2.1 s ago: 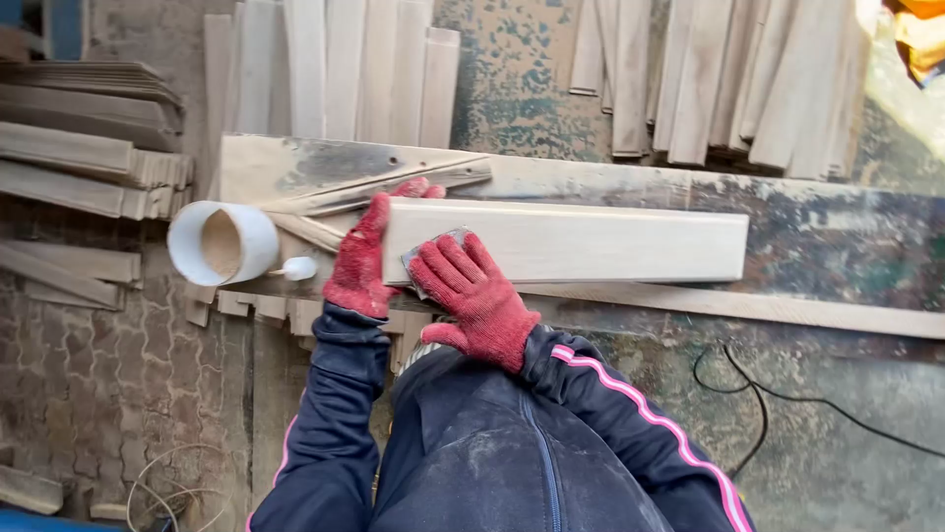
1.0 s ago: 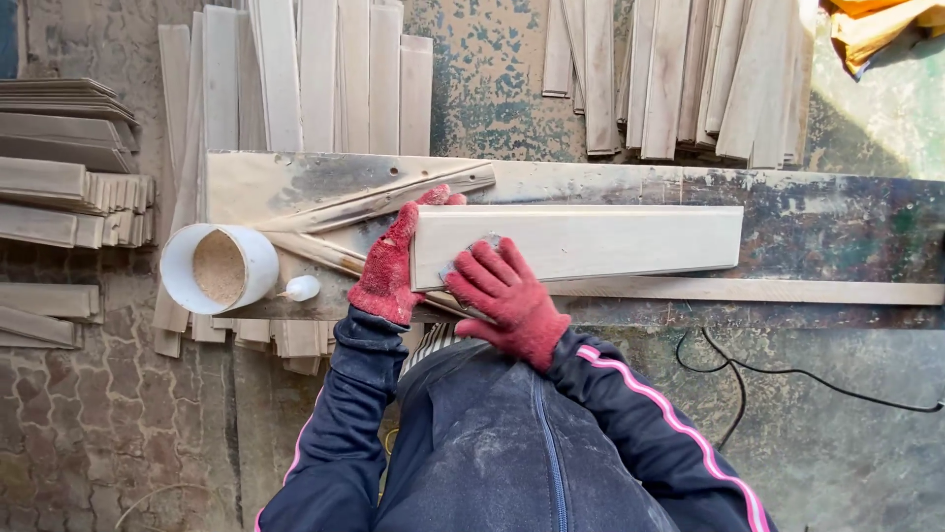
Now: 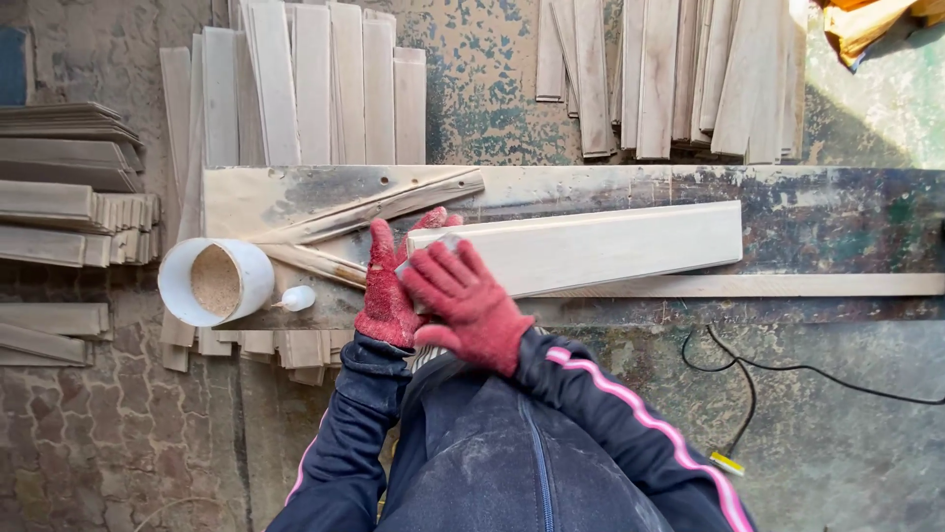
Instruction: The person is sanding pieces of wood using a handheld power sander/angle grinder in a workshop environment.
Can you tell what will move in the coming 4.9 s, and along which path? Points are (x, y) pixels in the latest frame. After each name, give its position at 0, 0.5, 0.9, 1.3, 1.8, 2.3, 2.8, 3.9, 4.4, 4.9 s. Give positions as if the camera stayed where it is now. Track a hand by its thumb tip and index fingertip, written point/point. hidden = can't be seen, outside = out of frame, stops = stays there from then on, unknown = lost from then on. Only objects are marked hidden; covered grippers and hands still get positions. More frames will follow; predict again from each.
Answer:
pale sanded wooden plank: (573, 251) (582, 250) (563, 248) (572, 253) (587, 253) (582, 249) (572, 254) (517, 260) stops
small gray sandpaper piece: (430, 262) hidden hidden hidden (523, 249) (484, 278) hidden hidden hidden hidden
left hand: (366, 221)/(438, 212) (380, 218)/(434, 207) (358, 228)/(421, 214) (362, 234)/(425, 220) (368, 239)/(426, 220) (363, 238)/(431, 223) (397, 214)/(418, 204) (379, 268)/(369, 259) (369, 270)/(358, 267) (372, 271)/(362, 264)
right hand: (411, 352)/(401, 270) (412, 337)/(425, 242) (592, 229)/(623, 194) (547, 251)/(562, 205) (423, 346)/(431, 252) (404, 392)/(395, 286) (494, 286)/(517, 227) (561, 280)/(599, 263) (602, 266)/(636, 234) (613, 276)/(643, 246)

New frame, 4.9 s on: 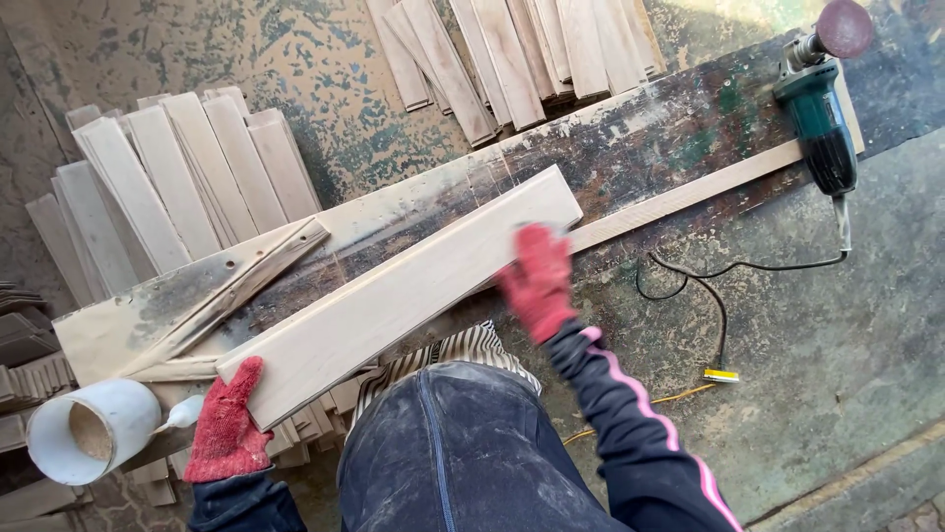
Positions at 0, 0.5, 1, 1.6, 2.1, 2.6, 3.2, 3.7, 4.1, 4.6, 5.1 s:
pale sanded wooden plank: (406, 293) (396, 298) (390, 257) (607, 318) (707, 331) (730, 305) (755, 187) (745, 183) (737, 179) (728, 174) (728, 174)
small gray sandpaper piece: hidden (585, 201) (672, 161) (672, 161) (672, 161) (672, 161) hidden hidden hidden hidden hidden
left hand: (250, 363)/(253, 355) (240, 376)/(239, 368) (161, 306)/(164, 304) (557, 289)/(536, 282) (653, 317)/(626, 296) (826, 218)/(808, 169) (802, 182)/(806, 117) unknown
right hand: (493, 271)/(515, 228) (562, 217)/(565, 181) (485, 328)/(496, 306) (563, 359)/(545, 335) (677, 346)/(658, 343) (700, 331)/(683, 333) (713, 219)/(701, 212) (651, 215)/(651, 217) (627, 222)/(629, 215) (664, 251)/(661, 247) (685, 288)/(681, 284)

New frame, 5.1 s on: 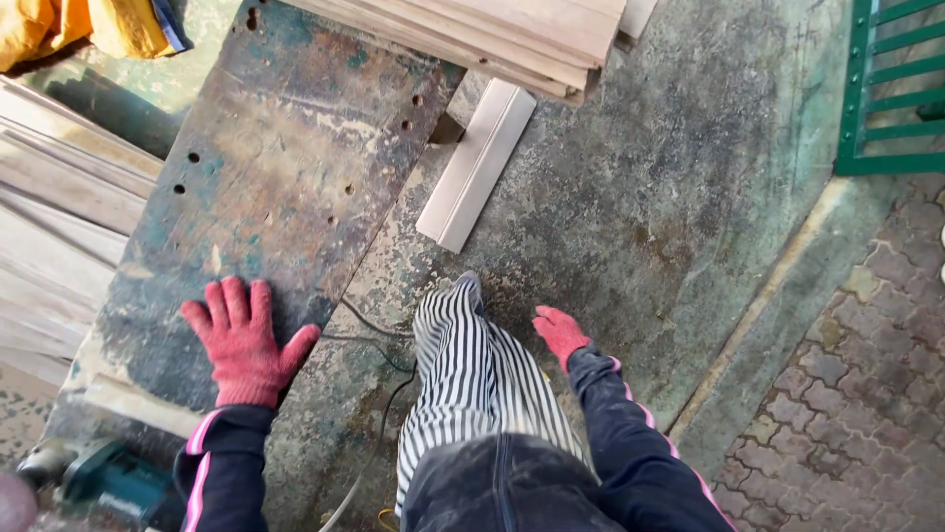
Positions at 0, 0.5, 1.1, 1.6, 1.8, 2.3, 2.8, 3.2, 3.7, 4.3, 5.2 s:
pinkish-brown wooden plank: (472, 22) (472, 22) (472, 22) (472, 22) (472, 22) (472, 22) (472, 22) (395, 220) (480, 384) (564, 482) outside
left hand: (320, 329)/(263, 285) (295, 362)/(235, 318) (261, 381)/(204, 345) (266, 399)/(218, 368) (263, 411)/(217, 380) (255, 469)/(210, 450) (490, 261)/(460, 258) (486, 281)/(485, 284) (567, 405)/(560, 401) outside outside
right hand: (535, 322)/(537, 309) (596, 369)/(603, 357) (564, 341)/(574, 324) (553, 340)/(557, 324) (528, 319)/(532, 297) (650, 271)/(673, 248) (540, 262)/(514, 160) (554, 287)/(551, 263) (651, 375)/(602, 366) (623, 474)/(605, 457) outside

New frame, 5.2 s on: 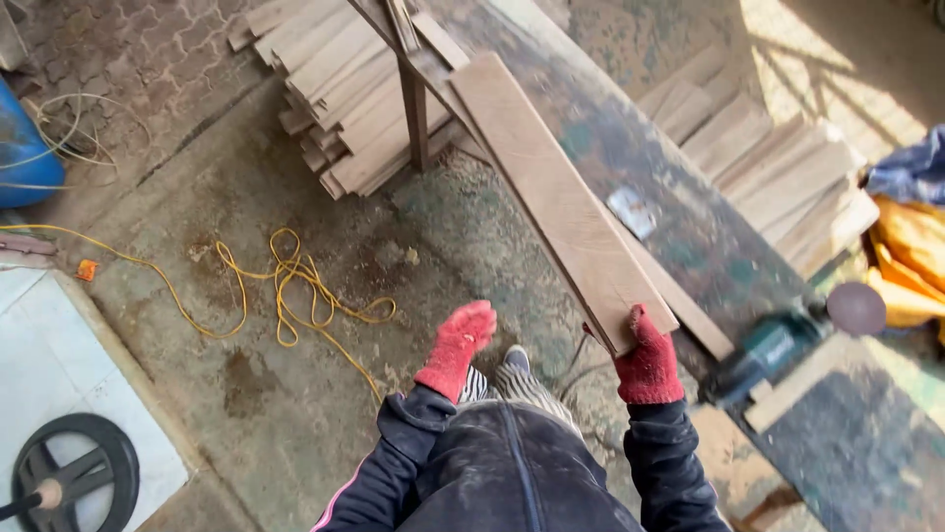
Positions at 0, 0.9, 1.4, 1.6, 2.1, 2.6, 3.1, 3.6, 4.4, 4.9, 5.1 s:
pinkish-brown wooden plank: (561, 204) (527, 94) (525, 108) (519, 100) (533, 103) stops
teal angle grinder with sanding disc: (775, 347) (775, 347) (775, 347) (775, 347) (775, 347) (814, 352) (803, 372) (575, 114) (490, 100) (489, 82) (492, 85)
left hand: (468, 316)/(481, 304) (516, 107)/(516, 78) (545, 93)/(550, 74) (539, 96)/(546, 76) (608, 144)/(618, 118) (611, 164)/(616, 140) (579, 153)/(587, 111) (566, 120)/(602, 126) (486, 104)/(526, 106) (492, 79)/(516, 85) (484, 84)/(519, 92)
right hand: (634, 299)/(636, 300) (610, 160)/(629, 167) (592, 168)/(616, 181) (604, 150)/(639, 152) (719, 339)/(750, 355) (764, 364)/(828, 397) (759, 373)/(800, 410) (539, 139)/(550, 131) (439, 114)/(484, 107) (437, 102)/(484, 85) (444, 105)/(483, 108)

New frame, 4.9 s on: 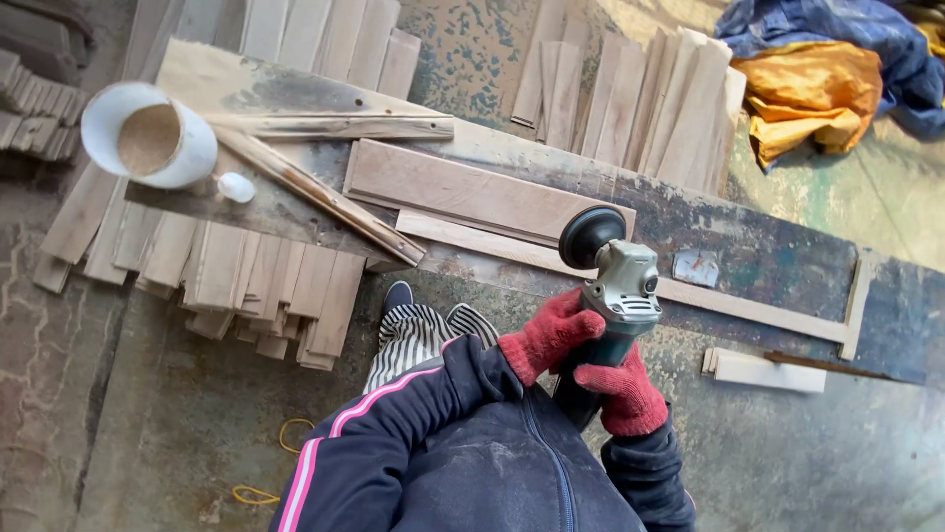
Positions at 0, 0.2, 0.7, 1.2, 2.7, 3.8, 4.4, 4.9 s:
teal angle grinder with sanding disc: (610, 328) (582, 306) (514, 232) (495, 217) (444, 209) (465, 216) (504, 221) (463, 217)
left hand: (615, 326)/(616, 297) (617, 341)/(603, 288) (549, 263)/(531, 245) (526, 248)/(509, 232) (469, 225)/(457, 220) (487, 228)/(476, 226) (536, 236)/(516, 234) (494, 229)/(480, 231)
right hand: (573, 388)/(581, 315) (542, 358)/(558, 315) (475, 291)/(495, 280) (458, 265)/(476, 261) (423, 263)/(441, 251) (446, 264)/(463, 254) (467, 264)/(487, 258) (444, 273)/(462, 259)

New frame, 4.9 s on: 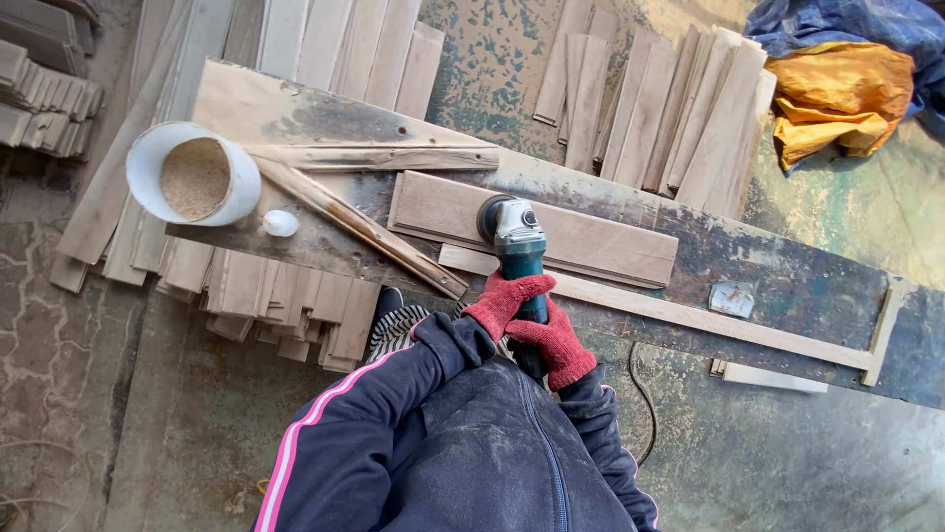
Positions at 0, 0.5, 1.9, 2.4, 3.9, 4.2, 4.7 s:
teal angle grinder with sanding disc: (521, 266) (526, 274) (504, 254) (539, 255) (512, 258) (510, 257) (573, 277)
left hand: (553, 279)/(530, 271) (551, 282)/(535, 275) (531, 257)/(516, 258) (560, 264)/(545, 262) (539, 266)/(525, 262) (538, 264)/(519, 262) (591, 295)/(579, 283)
right hand: (503, 329)/(518, 309) (501, 328)/(516, 314) (489, 305)/(502, 294) (514, 306)/(527, 299) (494, 306)/(506, 301) (493, 308)/(504, 298) (540, 320)/(551, 317)

